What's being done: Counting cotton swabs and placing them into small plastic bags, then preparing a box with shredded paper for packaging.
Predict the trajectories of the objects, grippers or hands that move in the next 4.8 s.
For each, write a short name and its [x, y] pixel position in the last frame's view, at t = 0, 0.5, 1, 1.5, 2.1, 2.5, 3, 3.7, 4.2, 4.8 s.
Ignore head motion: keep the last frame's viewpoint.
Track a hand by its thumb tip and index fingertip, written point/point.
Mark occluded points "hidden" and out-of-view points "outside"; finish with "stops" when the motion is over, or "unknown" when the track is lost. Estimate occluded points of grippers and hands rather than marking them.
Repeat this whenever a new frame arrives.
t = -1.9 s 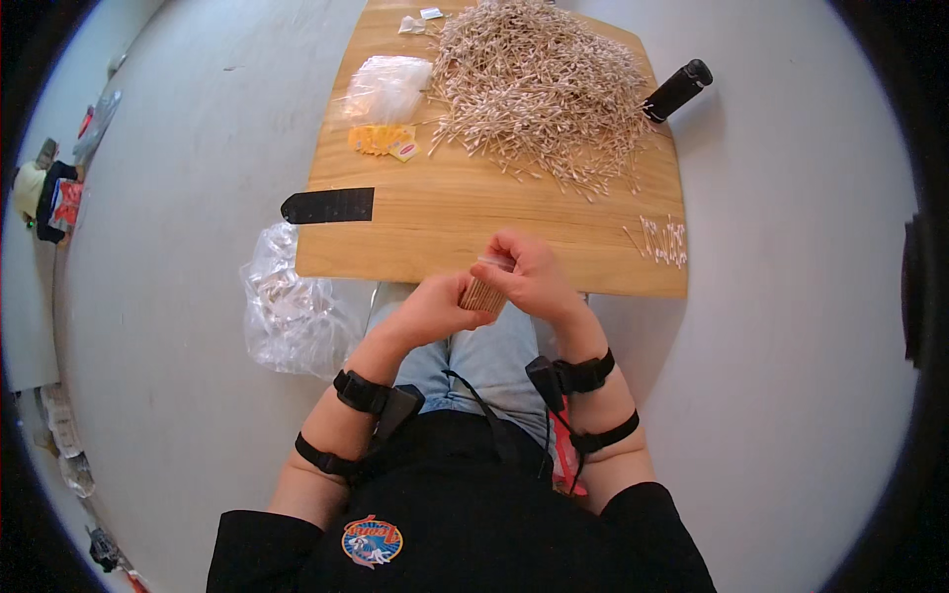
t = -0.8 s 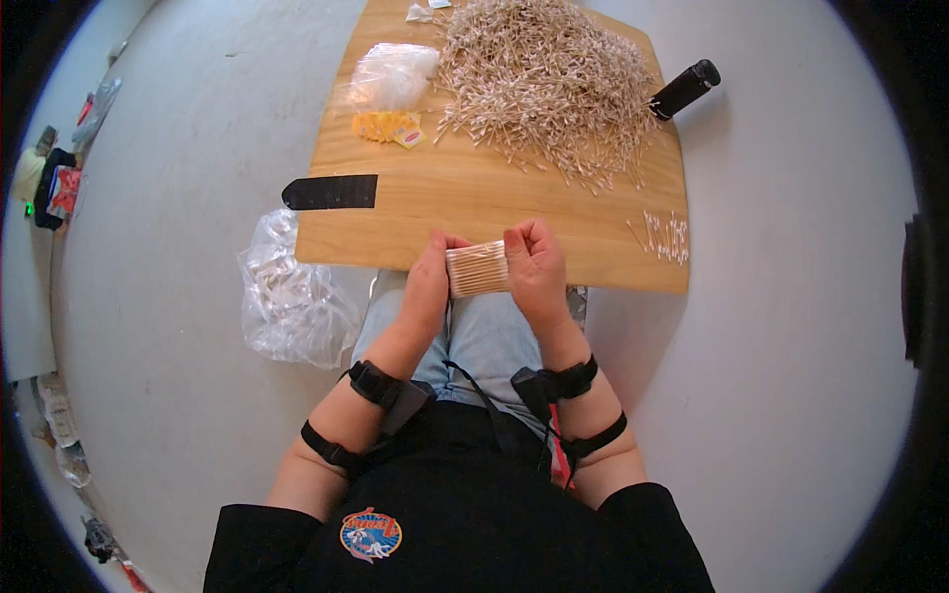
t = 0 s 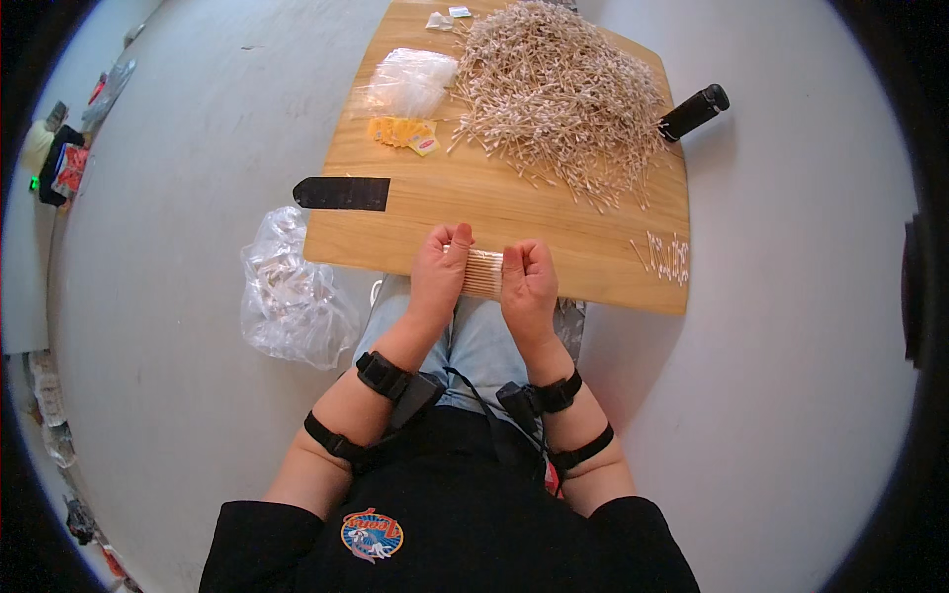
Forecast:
small plastic bag filled with cotton swabs: [482, 273] [484, 275] [479, 276] [474, 265] [526, 229] [528, 231] [485, 300] [469, 315] [466, 330] [466, 333]
left hand: [460, 222]/[470, 240] [463, 226]/[472, 242] [464, 226]/[475, 240] [452, 219]/[464, 236] [422, 204]/[421, 219] [428, 210]/[423, 218] [482, 292]/[488, 308] [480, 322]/[479, 315] [470, 328]/[465, 326] [468, 348]/[450, 337]
right hand: [508, 246]/[510, 257] [514, 249]/[507, 266] [498, 253]/[502, 270] [501, 242]/[499, 259] [533, 207]/[543, 212] [530, 205]/[543, 207] [495, 258]/[499, 266] [486, 308]/[492, 309] [503, 334]/[510, 332] [486, 333]/[492, 331]

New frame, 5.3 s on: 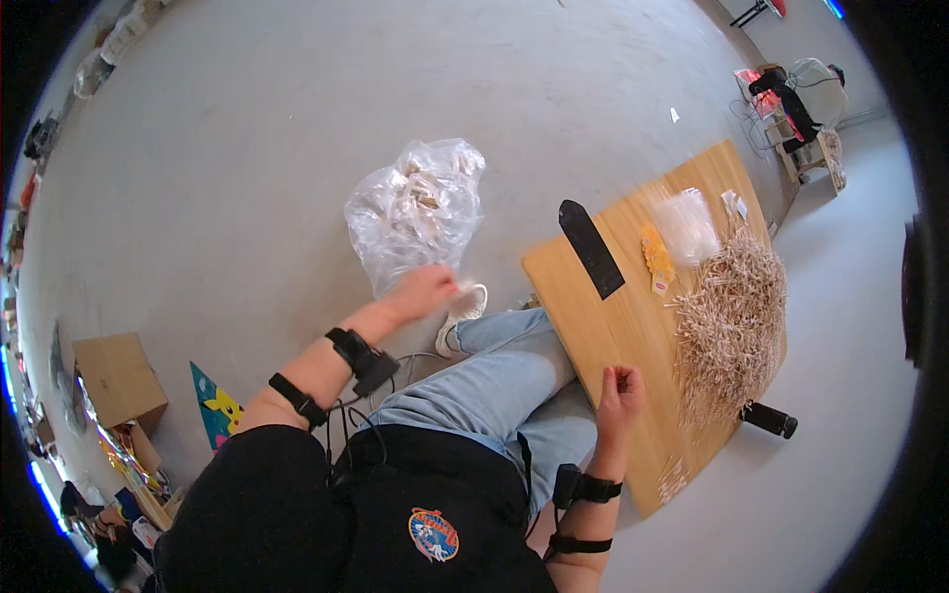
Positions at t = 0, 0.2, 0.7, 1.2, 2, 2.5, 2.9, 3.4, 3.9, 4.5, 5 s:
small plastic bag filled with cotton swabs: [461, 294] [391, 277] [456, 245] [430, 254] [426, 254] hidden hidden hidden hidden hidden hidden
left hand: [454, 288]/[447, 285] [393, 277]/[388, 280] [466, 239]/[463, 241] [433, 253]/[428, 255] [427, 262]/[423, 262] [425, 256]/[426, 257] [465, 217]/[471, 221] [365, 308]/[371, 311] [296, 394]/[301, 390] [300, 399]/[301, 399] [304, 329]/[303, 331]
right hand: [607, 370]/[609, 375] [614, 370]/[618, 371] [614, 373]/[616, 374] [614, 368]/[616, 370] [613, 365]/[614, 370] [605, 353]/[607, 355] [607, 343]/[611, 337] [630, 359]/[630, 351] [636, 363]/[635, 357] [632, 384]/[626, 379] [626, 379]/[620, 373]

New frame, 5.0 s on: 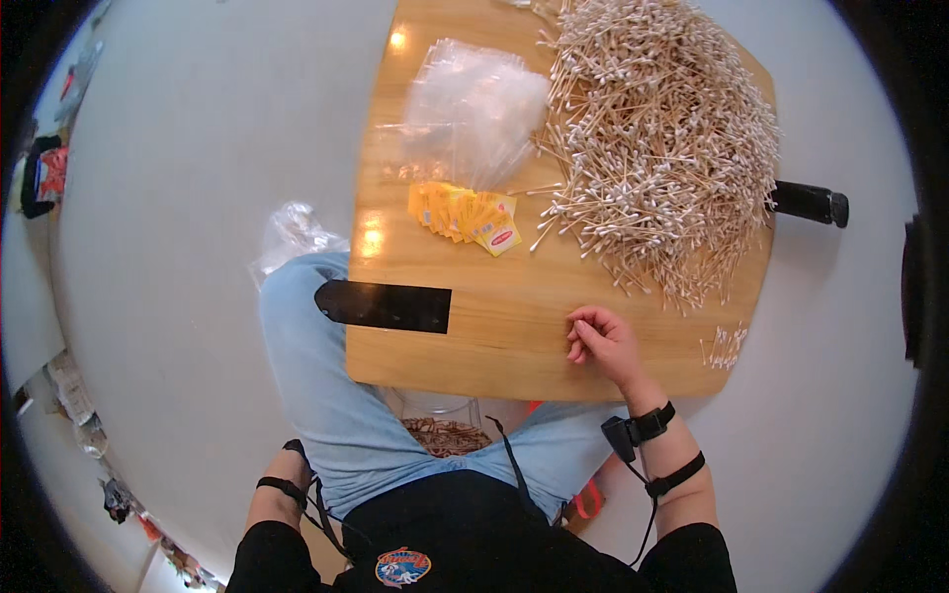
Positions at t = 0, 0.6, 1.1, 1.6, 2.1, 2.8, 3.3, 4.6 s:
small empty clear zip bag: hidden hidden hidden [429, 147] [415, 139] [459, 380] [460, 426] [421, 494]
left hand: [347, 457]/[350, 452] [301, 345]/[321, 343] [253, 333]/[264, 332] [456, 169]/[442, 130] [412, 165]/[397, 119] [455, 358]/[461, 356] [458, 378]/[461, 381] [462, 440]/[465, 439]
right hand: [579, 322]/[569, 318] [575, 272]/[571, 266] [568, 286]/[567, 283] [574, 275]/[578, 271] [570, 281]/[574, 277] [481, 359]/[475, 357] [473, 397]/[475, 403] [474, 489]/[448, 478]

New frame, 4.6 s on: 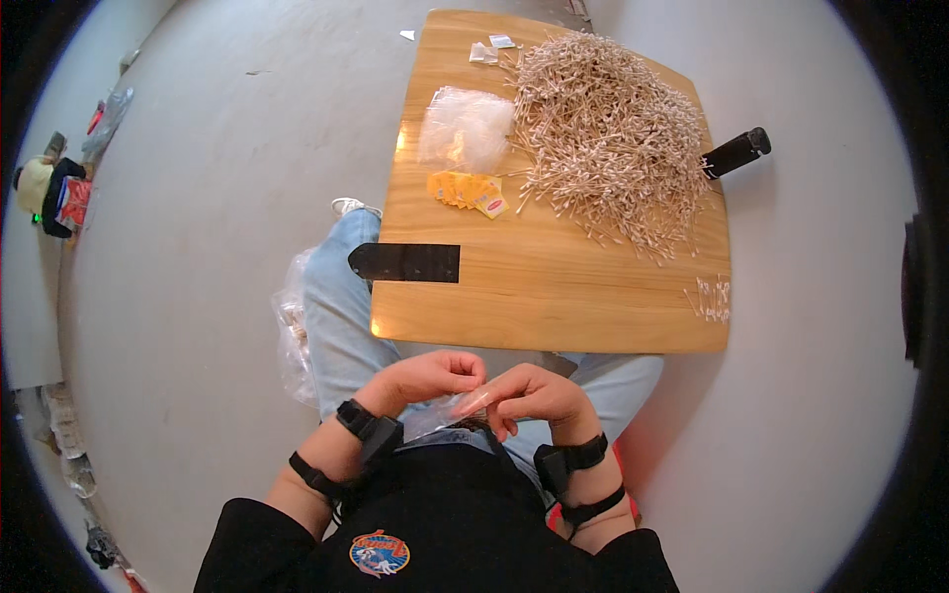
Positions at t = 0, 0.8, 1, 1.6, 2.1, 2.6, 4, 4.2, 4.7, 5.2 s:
small empty clear zip bag: [437, 415] [382, 333] [331, 282] [356, 257] [373, 260] [373, 256] [381, 260] stops
small bunch of cotton swabs: hidden hidden hidden hidden hidden hidden [521, 271] [518, 273] [516, 284] [512, 292]
left hand: [476, 377]/[480, 383] [411, 356]/[399, 324] [352, 302]/[341, 271] [364, 258]/[378, 236] [392, 279]/[401, 227] [404, 282]/[406, 232] [506, 283]/[505, 261] [502, 286]/[501, 270] [501, 277]/[508, 261] [493, 285]/[487, 280]
right hand: [493, 417]/[465, 413] [481, 319]/[466, 299] [555, 273]/[554, 255] [552, 276]/[552, 258] [549, 276]/[550, 257] [550, 277]/[551, 256] [540, 286]/[546, 283] [547, 284]/[553, 283] [535, 312]/[541, 313] [542, 311]/[546, 310]

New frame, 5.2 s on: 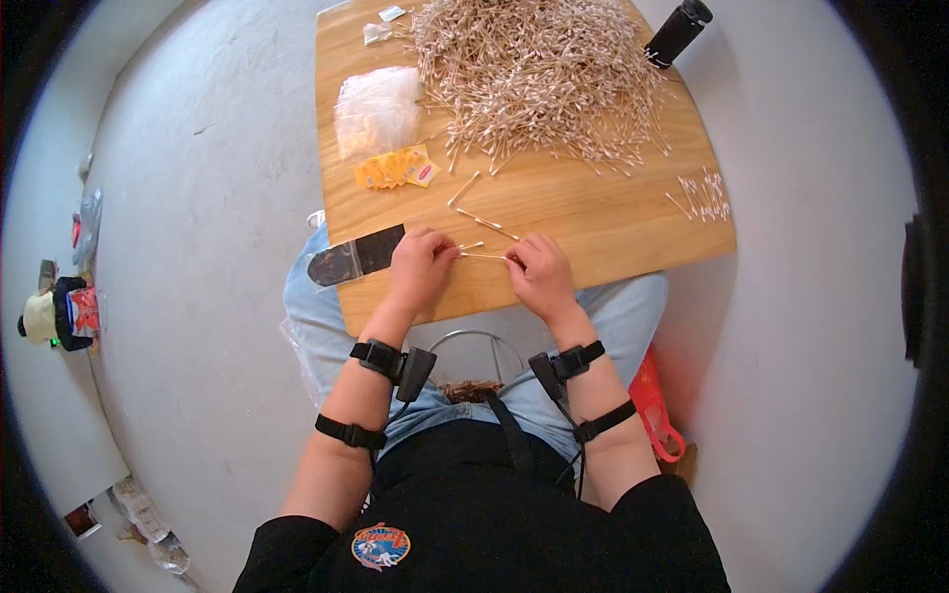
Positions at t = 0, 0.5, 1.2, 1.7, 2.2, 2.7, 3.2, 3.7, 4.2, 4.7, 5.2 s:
wooden cotton swab: [464, 188] [464, 188] [474, 228] hidden hidden hidden hidden hidden hidden hidden hidden
left hand: [455, 250]/[448, 248] [477, 252]/[471, 248] [461, 225]/[458, 221] [470, 268]/[459, 244] [484, 279]/[479, 237] [482, 275]/[473, 232] [477, 274]/[467, 236] [480, 271]/[472, 237] [478, 269]/[467, 236] [472, 264]/[457, 227] [478, 271]/[477, 240]
right hand: [512, 261]/[515, 259] [519, 245]/[527, 235] [514, 210]/[517, 197] [516, 193]/[518, 187] [526, 214]/[522, 209] [498, 186]/[496, 172] [510, 217]/[511, 211] [499, 171]/[501, 159] [517, 216]/[520, 208] [502, 224]/[500, 218] [521, 203]/[522, 191]

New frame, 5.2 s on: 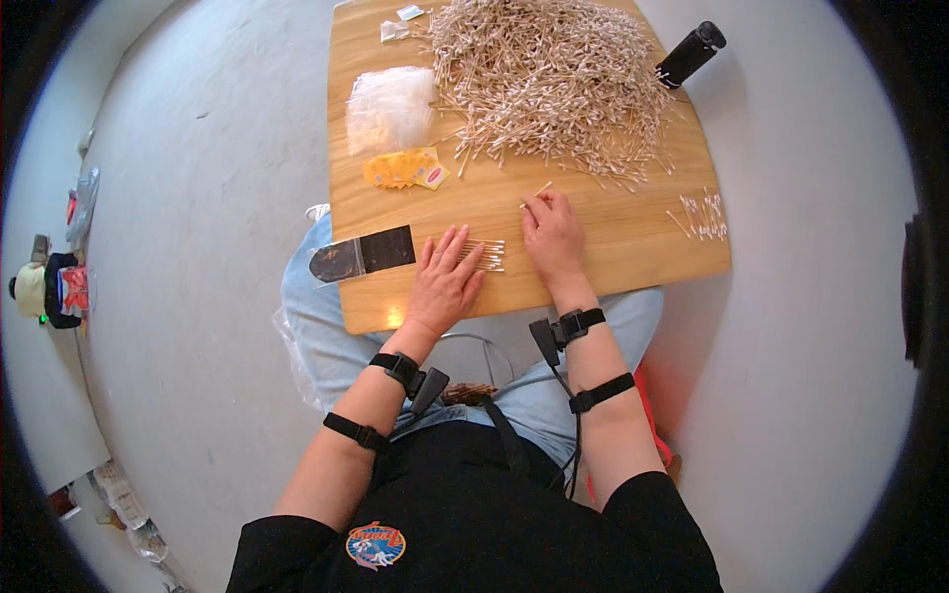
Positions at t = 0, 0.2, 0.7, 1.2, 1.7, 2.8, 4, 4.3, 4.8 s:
wooden cotton swab: hidden hidden hidden hidden hidden [514, 194] [486, 231] [484, 234] [482, 240]
right hand: [527, 211]/[529, 199] [530, 215]/[535, 211] [482, 198]/[483, 188] [502, 193]/[507, 190] [496, 182]/[501, 164] [531, 193]/[534, 190] [506, 237]/[513, 235] [498, 248]/[504, 243] [490, 223]/[497, 217]

